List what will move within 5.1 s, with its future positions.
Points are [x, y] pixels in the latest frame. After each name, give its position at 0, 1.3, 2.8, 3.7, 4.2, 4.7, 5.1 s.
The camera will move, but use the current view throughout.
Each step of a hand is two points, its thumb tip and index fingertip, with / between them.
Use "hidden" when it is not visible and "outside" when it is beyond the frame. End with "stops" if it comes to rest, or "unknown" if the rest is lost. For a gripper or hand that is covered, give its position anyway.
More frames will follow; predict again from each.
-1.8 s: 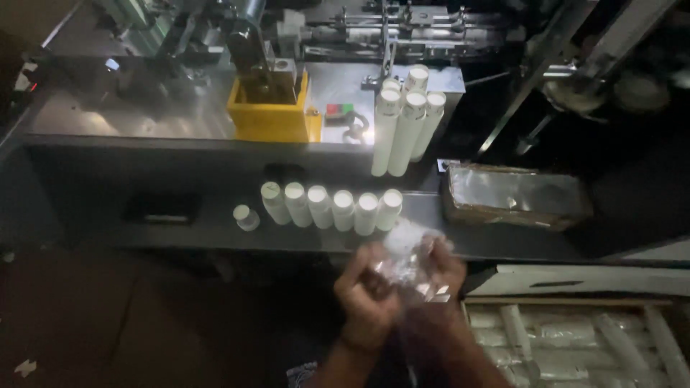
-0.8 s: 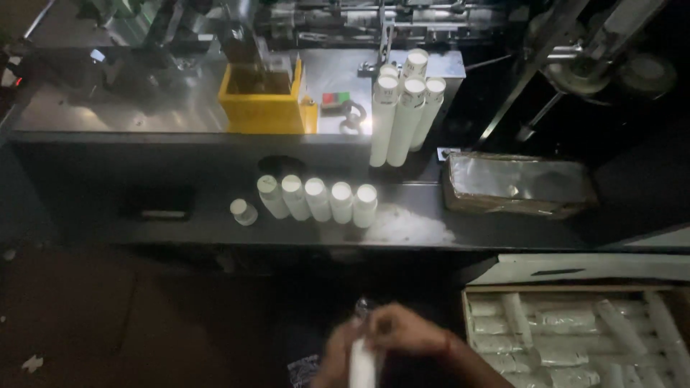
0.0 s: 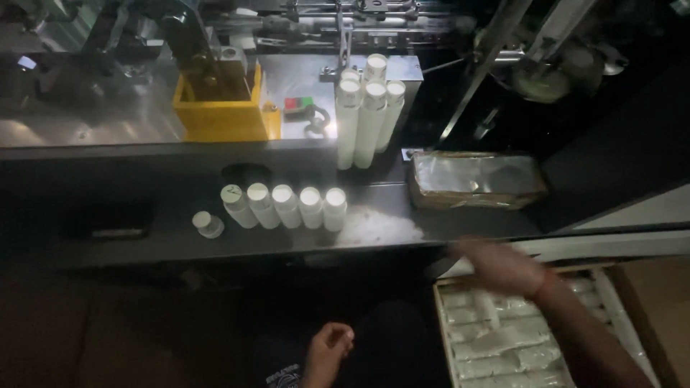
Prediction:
stack of white paper cups: [335, 209] [335, 209] [330, 208] [340, 372] hidden hidden hidden
short stack of white paper cups: [208, 224] [208, 224] [208, 224] [208, 224] [208, 224] [281, 266] [407, 122]
clear plastic bag: hidden [335, 329] [344, 189] [335, 353] hidden hidden hidden
left hand: [350, 330]/[351, 331] [328, 309]/[335, 302] [312, 224]/[318, 219] [342, 344]/[346, 346] [262, 292]/[259, 288] [290, 263]/[269, 261] [348, 281]/[334, 261]
right hand: [458, 278]/[449, 256] [339, 367]/[336, 361] [339, 194]/[334, 191] [350, 300]/[352, 297] [420, 336]/[407, 315] [356, 314]/[363, 280] [388, 122]/[398, 103]

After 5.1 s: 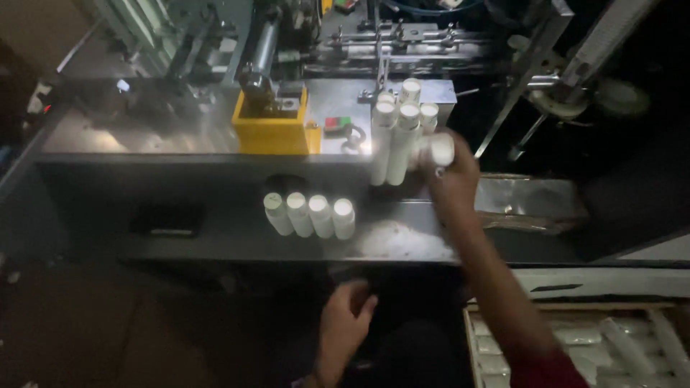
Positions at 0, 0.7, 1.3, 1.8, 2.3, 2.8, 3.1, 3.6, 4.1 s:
tall stack of white paper cups: [402, 144] [384, 217] [402, 369] [369, 372] [364, 361] [365, 366] [376, 376] [368, 312] [376, 328]
stack of white paper cups: hidden hidden hidden hidden hidden hidden hidden [416, 239] [389, 227]
left hand: [374, 299]/[362, 278] [335, 301]/[327, 278] [386, 373]/[410, 372] [361, 345]/[380, 352] [353, 345]/[379, 346] [360, 342]/[382, 346] [361, 351]/[384, 351] [380, 316]/[385, 313] [370, 326]/[384, 325]
right hand: [419, 150]/[429, 133] [373, 280]/[373, 260] [418, 369]/[402, 326] [361, 247]/[360, 233] [364, 282]/[358, 270] [360, 219]/[369, 192] [379, 283]/[383, 268] [391, 259]/[395, 246] [385, 284]/[391, 269]

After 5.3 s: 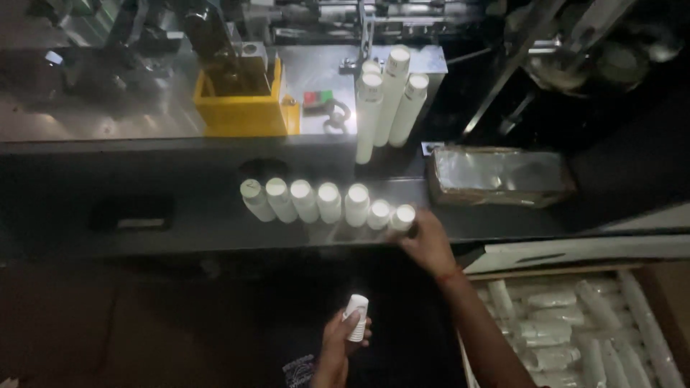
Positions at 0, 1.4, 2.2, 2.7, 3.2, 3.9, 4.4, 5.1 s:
tall stack of white paper cups: [356, 318] [229, 227] [226, 216] stops
stack of white paper cups: [378, 214] [381, 207] [381, 206] [381, 206] [381, 206] [381, 206] [348, 284] [367, 348]
clear plastic bag: hidden hidden [440, 221] [370, 310] [365, 314] [411, 261] [348, 284] [367, 344]
left hand: [355, 314]/[361, 314] [239, 225]/[230, 225] [385, 326]/[376, 284] [360, 288]/[364, 287] [347, 289]/[354, 303] [384, 224]/[374, 220] [351, 262]/[359, 261] [364, 327]/[364, 337]
right hand: [389, 236]/[401, 217] [380, 230]/[386, 204] [449, 224]/[448, 220] [375, 342]/[376, 346] [371, 290]/[361, 301] [429, 193]/[411, 195] [380, 283]/[385, 277] [373, 333]/[371, 321]

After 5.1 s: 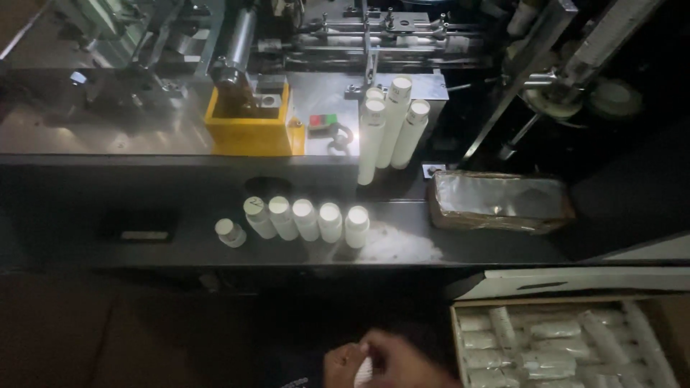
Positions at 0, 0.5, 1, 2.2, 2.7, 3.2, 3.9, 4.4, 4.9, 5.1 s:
stack of white paper cups: [357, 226] [357, 226] [357, 226] [357, 226] [357, 226] [347, 284] [351, 370] hidden hidden hidden
clear plastic bag: hidden hidden [464, 194] [352, 334] [372, 285] [348, 281] [353, 354] hidden hidden hidden
left hand: [361, 347]/[361, 358] [356, 327]/[356, 332] [364, 323]/[363, 324] [338, 301]/[341, 307] [327, 271]/[330, 288] [334, 278]/[343, 273] [354, 348]/[357, 352] [355, 331]/[354, 330] [372, 343]/[370, 346] [363, 345]/[360, 346]
right hand: [368, 353]/[367, 340] [480, 280]/[475, 250] [468, 197]/[471, 191] [363, 299]/[346, 315] [408, 249]/[393, 256] [355, 251]/[361, 248] [366, 308]/[369, 309] [438, 352]/[429, 328] [471, 197]/[476, 185] [469, 197]/[473, 190]

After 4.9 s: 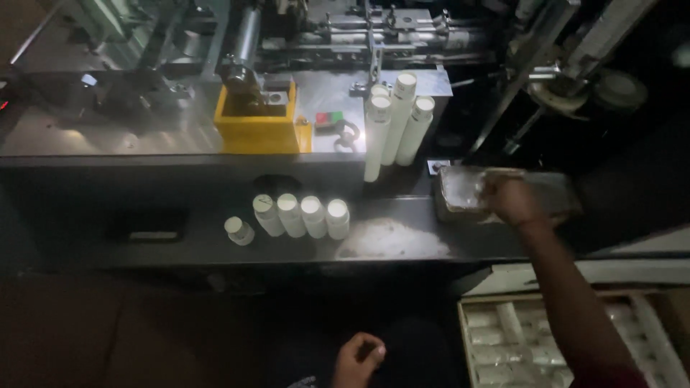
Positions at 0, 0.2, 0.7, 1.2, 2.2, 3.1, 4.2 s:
stack of white paper cups: [339, 219] [339, 219] [339, 219] [339, 219] [339, 219] [339, 219] [365, 373]
clear plastic bag: [469, 191] [467, 192] [383, 308] [357, 322] [388, 263] [339, 230] [366, 360]
left hand: [381, 343]/[378, 346] [372, 346]/[369, 346] [379, 312]/[378, 311] [350, 304]/[344, 311] [289, 236]/[297, 253] [315, 213]/[326, 212] [364, 354]/[370, 356]
right hand: [481, 197]/[485, 185] [479, 196]/[483, 189] [400, 287]/[387, 291] [359, 323]/[358, 308] [400, 217]/[405, 208] [362, 203]/[349, 209] [374, 351]/[383, 345]

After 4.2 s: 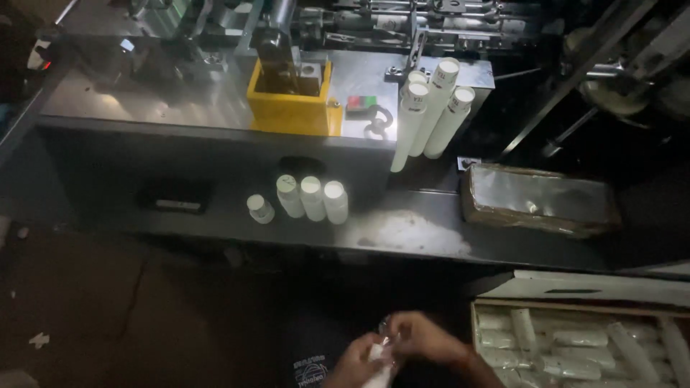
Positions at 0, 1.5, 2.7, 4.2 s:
stack of white paper cups: [335, 202] [335, 202] [335, 202] [375, 363]
clear plastic bag: hidden [376, 348] [376, 270] [376, 356]
left hand: [378, 348]/[384, 350] [372, 314]/[368, 295] [317, 231]/[333, 232] [381, 332]/[382, 339]
right hand: [390, 346]/[399, 341] [379, 314]/[374, 315] [387, 197]/[369, 200] [383, 324]/[386, 313]

